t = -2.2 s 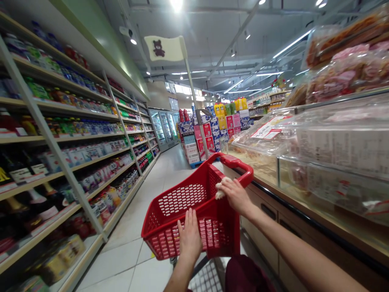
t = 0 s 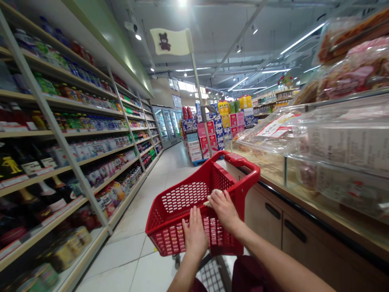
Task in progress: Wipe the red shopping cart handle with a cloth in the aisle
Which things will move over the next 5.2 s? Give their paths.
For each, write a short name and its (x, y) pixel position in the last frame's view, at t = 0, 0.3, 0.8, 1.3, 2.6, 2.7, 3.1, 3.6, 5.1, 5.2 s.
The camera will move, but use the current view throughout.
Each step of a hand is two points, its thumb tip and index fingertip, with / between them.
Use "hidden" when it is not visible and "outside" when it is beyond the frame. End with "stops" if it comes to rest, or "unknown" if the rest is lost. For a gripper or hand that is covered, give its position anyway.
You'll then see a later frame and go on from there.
white cleaning cloth: (211, 198) (231, 183) (230, 185) (226, 188) (223, 192) (233, 183) (226, 188) (217, 195) (237, 179) (235, 181)
right hand: (215, 202)/(209, 197) (233, 185)/(226, 181) (236, 188)/(228, 183) (235, 190)/(225, 186) (230, 195)/(220, 190) (236, 188)/(227, 183) (230, 191)/(221, 186) (221, 198)/(213, 194) (238, 182)/(231, 179) (236, 185)/(229, 182)

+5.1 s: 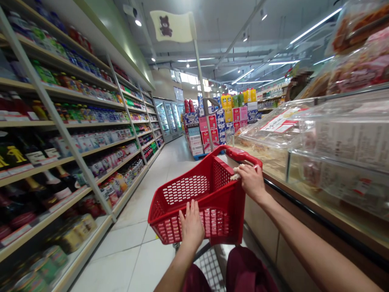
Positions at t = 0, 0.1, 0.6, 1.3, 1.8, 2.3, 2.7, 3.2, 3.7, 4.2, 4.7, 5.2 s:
white cleaning cloth: (236, 174) (234, 176) (212, 192) (200, 197) (185, 207) (164, 220) (197, 204) (175, 214) (173, 215) (187, 210) (188, 211) (190, 207)
red shopping cart: (201, 199) (199, 199) (199, 200) (200, 195) (198, 196) (200, 196) (199, 195) (200, 195) (200, 195) (198, 195) (199, 193) (200, 190)
left hand: (195, 225)/(196, 202) (196, 225)/(196, 202) (197, 225)/(196, 203) (197, 203)/(197, 192) (177, 212)/(182, 203) (160, 223)/(164, 214) (196, 207)/(197, 199) (169, 220)/(174, 206) (168, 220)/(173, 209) (173, 220)/(179, 209) (181, 215)/(187, 205) (187, 209)/(192, 199)
right hand: (237, 177)/(230, 174) (235, 180)/(228, 177) (221, 191)/(214, 189) (223, 186)/(220, 177) (217, 191)/(214, 183) (216, 194)/(212, 190) (214, 194)/(210, 191) (213, 196)/(209, 192) (214, 197)/(210, 193) (216, 195)/(212, 191) (225, 185)/(223, 181) (227, 183)/(227, 179)

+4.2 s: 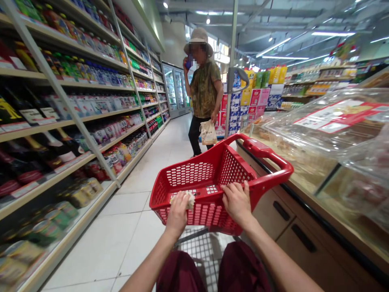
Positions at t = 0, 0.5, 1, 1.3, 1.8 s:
white cleaning cloth: (190, 200) (190, 202) (193, 197) (217, 192) (208, 193)
left hand: (174, 208)/(181, 197) (183, 204)/(190, 195) (189, 199)/(196, 190) (206, 196)/(212, 184) (202, 198)/(207, 185)
right hand: (226, 193)/(221, 187) (238, 184)/(236, 178) (241, 183)/(241, 177) (238, 183)/(237, 178) (237, 183)/(236, 178)

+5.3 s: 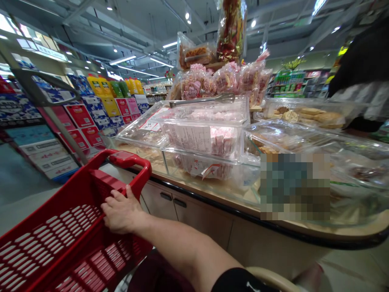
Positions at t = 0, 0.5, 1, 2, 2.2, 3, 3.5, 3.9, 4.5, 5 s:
white cleaning cloth: hidden hidden (79, 217) (126, 174) (100, 205) (92, 211) (105, 197) (94, 209) (118, 181) (81, 229)
red shopping cart: (70, 231) (79, 224) (6, 279) (51, 263) (51, 264) (44, 270) (43, 271) (40, 274) (35, 281) (35, 280)
right hand: (104, 215)/(104, 209) (96, 220)/(97, 211) (81, 223)/(83, 198) (125, 191)/(116, 183) (118, 202)/(104, 198) (116, 201)/(102, 198) (123, 195)/(110, 191) (116, 204)/(100, 203) (126, 191)/(114, 184) (110, 208)/(96, 208)

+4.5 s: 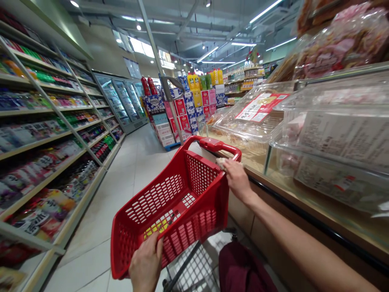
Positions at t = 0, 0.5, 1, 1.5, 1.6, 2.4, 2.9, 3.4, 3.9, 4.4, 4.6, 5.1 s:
white cleaning cloth: (222, 163) (199, 192) (204, 190) (190, 190) (188, 192) (191, 184) (179, 205) (183, 195) (191, 184) (194, 190) (192, 208) (195, 222)
red shopping cart: (173, 208) (173, 207) (171, 209) (164, 210) (163, 210) (161, 211) (162, 211) (163, 208) (167, 209) (172, 208) (172, 204) (177, 201)
left hand: (158, 239)/(156, 233) (160, 237)/(158, 233) (159, 239)/(158, 235) (158, 239)/(160, 236) (158, 239)/(160, 236) (154, 243)/(155, 240) (156, 240)/(157, 236) (161, 238)/(163, 234) (169, 239)/(174, 224) (179, 245)/(177, 231) (183, 244)/(185, 236) (176, 248)/(176, 234)
right hand: (227, 174)/(218, 165) (216, 184)/(207, 180) (211, 180)/(210, 177) (189, 197)/(192, 187) (185, 201)/(188, 188) (189, 192)/(186, 185) (189, 198)/(184, 197) (190, 194)/(183, 192) (191, 194)/(186, 190) (201, 195)/(193, 191) (200, 214)/(190, 211) (196, 231)/(186, 229)

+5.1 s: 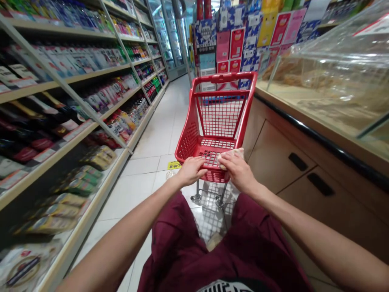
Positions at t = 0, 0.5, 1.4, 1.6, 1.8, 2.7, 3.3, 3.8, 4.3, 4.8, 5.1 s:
white cleaning cloth: (229, 157) (237, 159) (244, 153) (221, 159) (246, 154) (225, 159) (248, 155) (255, 154) (240, 172) (225, 176) (228, 182)
left hand: (205, 170)/(206, 162) (212, 164)/(208, 163) (207, 168)/(212, 166) (206, 169)/(211, 167) (205, 170)/(210, 167) (202, 173)/(207, 157) (204, 176)/(209, 158) (206, 178)/(211, 160) (204, 178)/(209, 159) (200, 179)/(208, 160) (201, 180)/(208, 160)
right hand: (228, 164)/(218, 159) (242, 163)/(234, 153) (235, 163)/(229, 154) (228, 167)/(221, 159) (238, 165)/(233, 156) (231, 170)/(225, 163) (244, 167)/(238, 159) (259, 170)/(250, 161) (244, 178)/(235, 171) (227, 183)/(220, 176) (228, 179)/(220, 176)

